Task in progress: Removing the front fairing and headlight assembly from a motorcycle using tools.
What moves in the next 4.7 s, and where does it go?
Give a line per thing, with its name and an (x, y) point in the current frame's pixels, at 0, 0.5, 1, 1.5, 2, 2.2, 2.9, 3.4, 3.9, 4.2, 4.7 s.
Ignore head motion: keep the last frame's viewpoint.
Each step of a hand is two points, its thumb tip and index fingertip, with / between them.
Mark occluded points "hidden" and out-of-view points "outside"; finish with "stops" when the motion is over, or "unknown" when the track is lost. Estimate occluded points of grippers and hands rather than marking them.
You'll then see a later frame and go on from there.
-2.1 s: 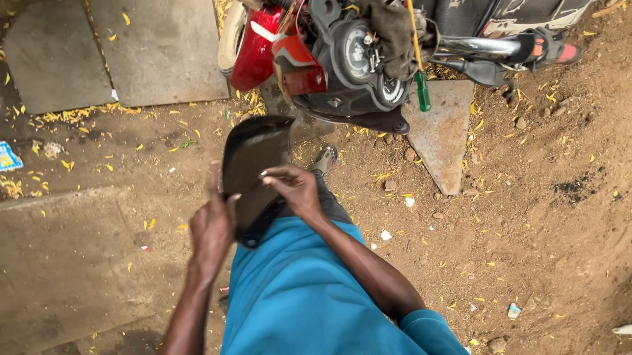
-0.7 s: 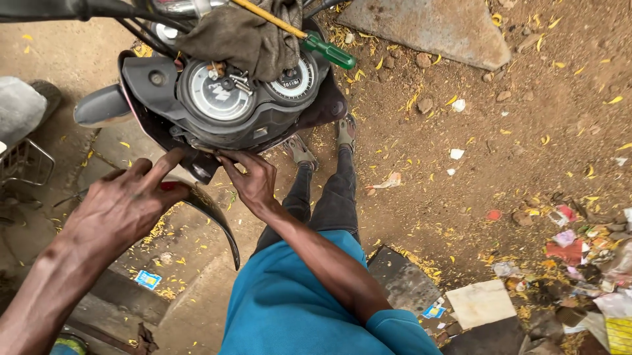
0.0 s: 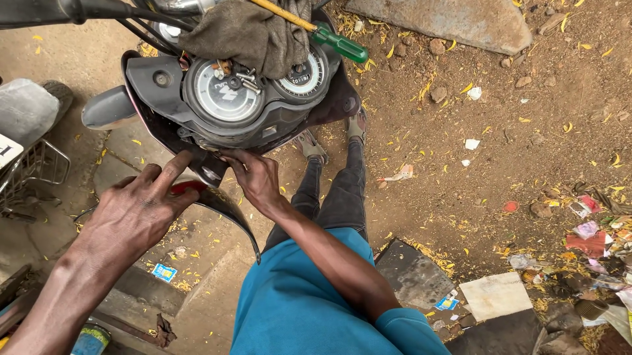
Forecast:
black tinted windscreen visor: (219, 202) (212, 202) (180, 228) (188, 215) (184, 216) (190, 219) (202, 219) (205, 214) (206, 223) (211, 220) (221, 226)
left hand: (176, 207)/(197, 193) (177, 196)/(196, 186) (132, 246)/(151, 227) (162, 239)/(163, 228) (167, 240)/(168, 230) (173, 242)/(172, 232) (185, 238)/(184, 228) (185, 234)/(185, 224) (184, 244)/(182, 235) (189, 242)/(187, 233) (199, 244)/(196, 238)
right hand: (230, 158)/(225, 150) (244, 161)/(230, 148) (247, 162)/(248, 148) (241, 163)/(245, 141) (247, 146)/(256, 129) (263, 126)/(269, 136) (247, 138)/(250, 144) (252, 148)/(247, 146) (256, 159)/(258, 149) (316, 151)/(309, 160) (295, 165)/(292, 175)

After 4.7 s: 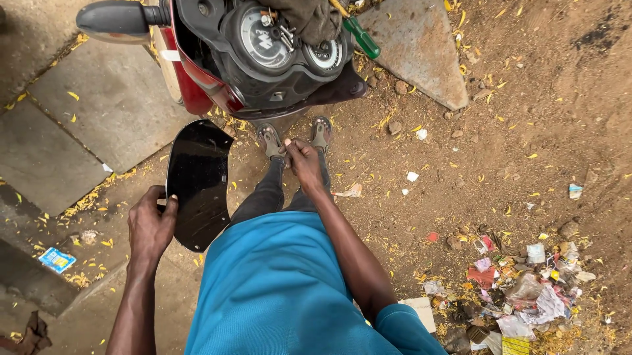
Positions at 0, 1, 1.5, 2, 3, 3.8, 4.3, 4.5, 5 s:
black tinted windscreen visor: (199, 185) (275, 194) (285, 209) (296, 221) (289, 203) (283, 194) stops
left hand: (173, 199)/(169, 193) (245, 192)/(255, 179) (233, 116)/(219, 96) unknown
right hand: (288, 143)/(281, 152) (277, 201)/(276, 181) (299, 224)/(304, 219) (311, 238)/(313, 240) (297, 220)/(297, 222) (293, 211)/(289, 216) (290, 210)/(287, 216) (291, 214)/(288, 220) (291, 215)/(289, 218)

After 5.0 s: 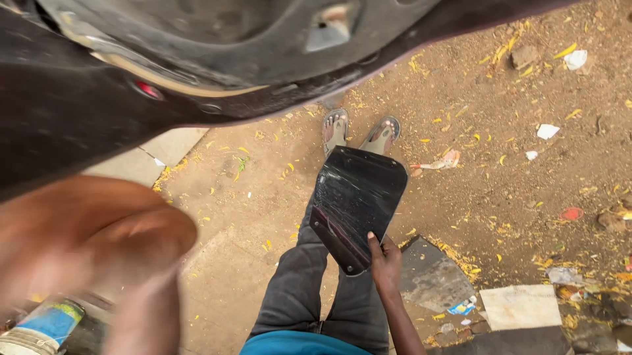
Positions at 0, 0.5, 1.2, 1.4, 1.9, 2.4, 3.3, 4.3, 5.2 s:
black tinted windscreen visor: (357, 205) (360, 212) (359, 221) (362, 220) (365, 217) (368, 223) (384, 217) (401, 211) (449, 155)
left hand: (162, 203)/(164, 194) (186, 67)/(218, 38) (206, 62)/(234, 44) (212, 69)/(237, 43) (207, 70)/(236, 62) (222, 128)/(177, 98) (329, 115)/(325, 80) (326, 112)/(330, 80) (195, 196)/(138, 172)
right hand: (373, 234)/(369, 234) (374, 240)/(380, 260) (375, 249)/(377, 266) (376, 249)/(372, 263) (377, 250)/(380, 268) (382, 252)/(376, 261) (393, 247)/(388, 258) (411, 243)/(405, 250) (474, 192)/(473, 190)

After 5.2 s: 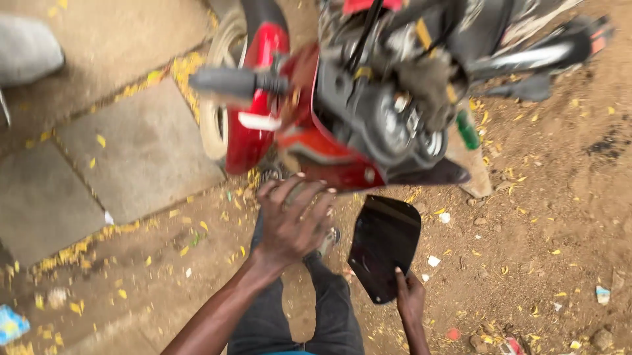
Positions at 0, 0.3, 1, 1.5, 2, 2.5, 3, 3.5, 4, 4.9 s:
black tinted windscreen visor: (386, 247) (381, 250) (375, 274) (363, 289) (362, 277) (366, 280) (372, 272) (375, 267) (370, 254) (312, 260)
left hand: (331, 209)/(331, 194) (336, 166)/(338, 138) (300, 162)/(333, 150) (311, 151)/(337, 137) (309, 157)/(333, 138) (296, 124)/(285, 64) (307, 114)/(295, 64) (309, 109)/(302, 66) (317, 110)/(306, 75) unknown
right hand: (400, 270)/(398, 272) (397, 267)/(400, 273) (387, 299)/(388, 301) (372, 320)/(377, 320) (372, 308)/(377, 308) (372, 312)/(378, 316) (380, 298)/(381, 304) (380, 298)/(385, 302) (379, 280)/(385, 283) (297, 270)/(305, 273)

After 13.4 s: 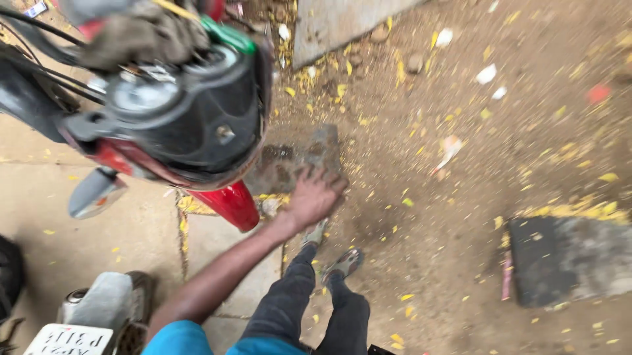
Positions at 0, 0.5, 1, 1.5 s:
black tinted windscreen visor: hidden (451, 289) (572, 29) outside
left hand: (336, 196)/(338, 182) (316, 229)/(315, 211) (325, 178)/(311, 164) (323, 118)/(311, 112)

